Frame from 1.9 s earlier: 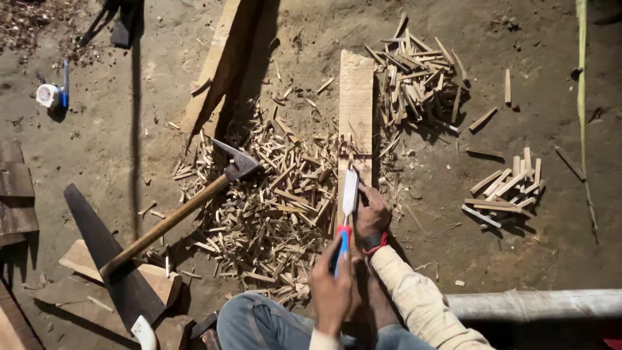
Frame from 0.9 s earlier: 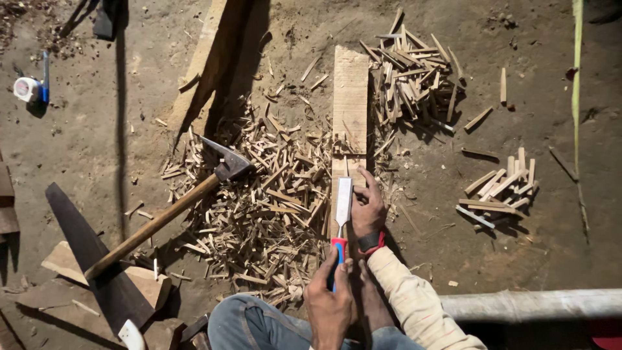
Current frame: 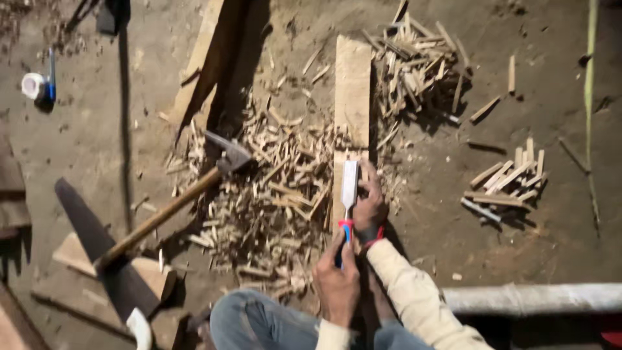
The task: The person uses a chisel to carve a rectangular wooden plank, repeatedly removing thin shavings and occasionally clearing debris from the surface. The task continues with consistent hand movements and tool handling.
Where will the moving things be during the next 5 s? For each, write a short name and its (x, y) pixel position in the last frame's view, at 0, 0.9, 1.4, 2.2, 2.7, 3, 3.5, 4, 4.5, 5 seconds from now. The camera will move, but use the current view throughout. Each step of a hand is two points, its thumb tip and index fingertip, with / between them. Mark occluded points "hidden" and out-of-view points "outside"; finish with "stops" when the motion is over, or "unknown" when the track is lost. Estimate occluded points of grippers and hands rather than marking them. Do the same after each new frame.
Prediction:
chisel with blue and red handle: (347, 215) (335, 225) (337, 217) (343, 197) (345, 209) (347, 198) (337, 178) (336, 230) (333, 237) (330, 237)
small wooden peg: (348, 157) (352, 167) (352, 172) (353, 162) (354, 160) (355, 159) (356, 157) (360, 158) (423, 124) hidden
left hand: (345, 246)/(339, 232) (334, 258)/(328, 240) (335, 249)/(328, 232) (344, 226)/(339, 212) (345, 233)/(339, 221) (347, 217)/(341, 204) (329, 196)/(327, 187) (339, 262)/(329, 246) (341, 267)/(327, 251) (339, 267)/(323, 251)
right hand: (353, 189)/(363, 167) (355, 181)/(358, 172) (354, 184)/(356, 174) (357, 179)/(367, 155) (352, 177)/(362, 155) (357, 171)/(366, 146) (353, 165)/(357, 153) (367, 165)/(366, 154) (442, 134)/(435, 133) (518, 163)/(540, 148)

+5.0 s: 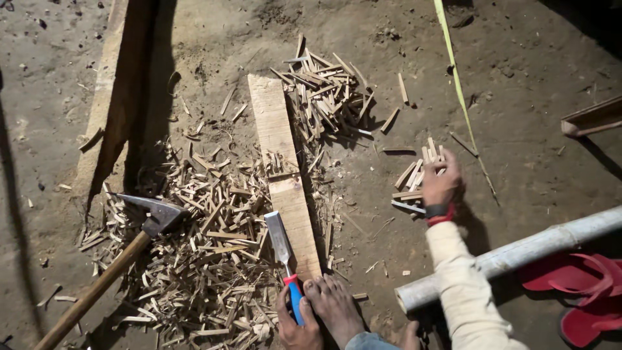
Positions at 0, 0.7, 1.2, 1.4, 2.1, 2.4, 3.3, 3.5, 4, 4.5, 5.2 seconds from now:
chisel with blue and red handle: (288, 269) (295, 267) (298, 265) (297, 265) (299, 265) (298, 265) (303, 267) (302, 267) (303, 268) (303, 268) (299, 264)
small wooden peg: hidden (341, 185) (308, 185) (305, 185) (294, 187) (295, 187) (293, 190) stops
left hand: (304, 297)/(285, 286) (310, 295)/(291, 283) (313, 295)/(295, 283) (313, 296)/(295, 283) (313, 295)/(295, 283) (313, 295)/(295, 283) (316, 308)/(301, 288) (315, 309)/(299, 290) (316, 308)/(300, 290) (317, 309)/(301, 292) (310, 304)/(297, 288)
right hand: (430, 158)/(442, 142) (360, 183)/(360, 179) (317, 194)/(322, 196) (313, 191)/(318, 195) (300, 200)/(301, 186) (303, 201)/(301, 189) (303, 208)/(310, 183) (302, 208)/(308, 184) (302, 209)/(308, 183) (301, 209)/(309, 184) (294, 210)/(309, 182)

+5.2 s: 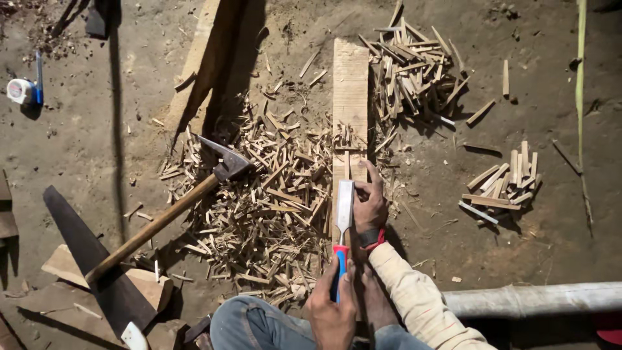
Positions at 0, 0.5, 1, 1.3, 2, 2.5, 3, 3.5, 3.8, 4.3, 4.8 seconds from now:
chisel with blue and red handle: (342, 239) (339, 214) (337, 231) (338, 219) (340, 234) (342, 198) (327, 227) (338, 218) (337, 234) (342, 207) (340, 224)
left hand: (345, 280)/(335, 262) (339, 248)/(332, 231) (340, 259)/(332, 243) (340, 255)/(333, 240) (344, 259)/(335, 243) (342, 226)/(334, 213) (330, 261)/(319, 242) (340, 249)/(332, 234) (336, 268)/(329, 249) (342, 240)/(335, 224) (338, 248)/(332, 233)
right hand: (347, 187)/(369, 162) (349, 189)/(372, 163) (347, 189)/(371, 164) (349, 187)/(371, 161) (344, 187)/(369, 160) (353, 188)/(375, 160) (352, 183)/(356, 174) (352, 183)/(353, 174) (351, 185)/(363, 161) (355, 187)/(370, 159) (355, 187)/(370, 159)

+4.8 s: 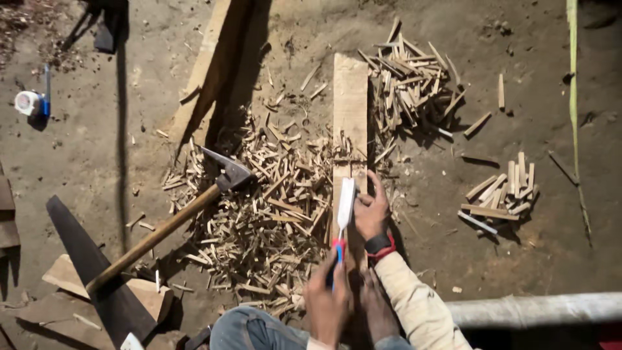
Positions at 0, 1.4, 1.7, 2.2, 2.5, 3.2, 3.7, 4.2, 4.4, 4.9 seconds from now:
chisel with blue and red handle: (341, 234) (327, 229) (346, 226) (345, 227) (344, 236) (350, 242) (345, 222) (346, 233) (346, 225) (349, 207)
left hand: (338, 258)/(332, 243) (328, 264)/(319, 243) (347, 259)/(341, 240) (342, 260)/(335, 241) (341, 270)/(334, 250) (346, 275)/(338, 256) (343, 249)/(336, 234) (344, 259)/(336, 243) (344, 254)/(335, 242) (349, 236)/(343, 217)
right hand: (355, 197)/(370, 169) (366, 190)/(368, 177) (370, 186)/(372, 177) (361, 190)/(361, 186) (360, 192)/(356, 186) (360, 191)/(350, 185) (357, 189)/(349, 181) (354, 189)/(348, 180) (354, 187)/(348, 180) (355, 172)/(348, 165)

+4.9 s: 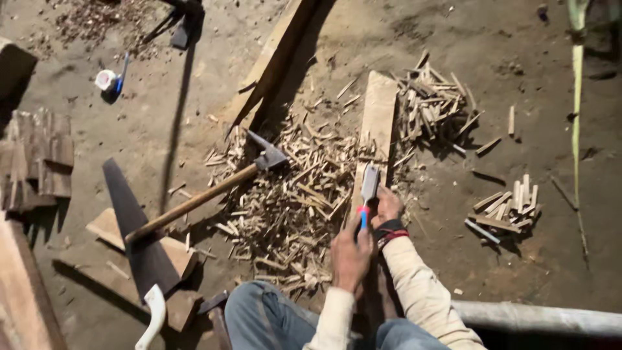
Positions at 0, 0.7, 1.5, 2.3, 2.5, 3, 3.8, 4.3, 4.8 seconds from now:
chisel with blue and red handle: (365, 204) (346, 224) (354, 228) (356, 229) (356, 230) (360, 207) (342, 236) stops
small wooden peg: (369, 176) (370, 181) (370, 180) (370, 178) (369, 178) hidden hidden (448, 151) (448, 151)
small dark-sided wooden peg: (489, 177) (489, 177) (489, 177) (489, 177) (489, 177) (489, 177) (489, 177) (484, 178) (458, 183)
left hand: (362, 230)/(359, 214) (346, 253)/(340, 236) (353, 257)/(346, 241) (352, 259)/(347, 244) (351, 255)/(347, 239) (357, 234)/(351, 221) (342, 267)/(335, 250) stops
right hand: (373, 178)/(366, 171) (374, 188)/(373, 185) (371, 194)/(374, 189) (369, 197)/(370, 189) (368, 195)/(370, 189) (367, 193)/(369, 188) (450, 152)/(467, 143) (491, 182)/(492, 172) (462, 189)/(454, 185)

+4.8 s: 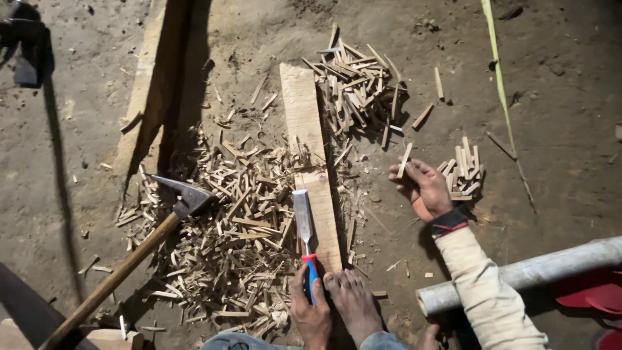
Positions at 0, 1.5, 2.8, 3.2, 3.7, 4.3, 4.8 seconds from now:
chisel with blue and red handle: (307, 249) (312, 249) (287, 257) (310, 255) (316, 245) (317, 232) (317, 236)
small dark-sided wooden peg: (404, 160) (322, 181) (316, 181) (317, 181) (314, 180) stops
left hand: (316, 281)/(303, 266) (319, 282)/(308, 268) (302, 292)/(287, 278) (318, 296)/(306, 273) (323, 281)/(313, 265) (321, 269)/(315, 254) (318, 256)/(311, 241)
right hand: (410, 165)/(402, 162) (332, 191)/(329, 181) (322, 198)/(320, 187) (321, 198)/(329, 175) (320, 199)/(337, 168) (319, 200)/(336, 168) (319, 196)/(338, 163)

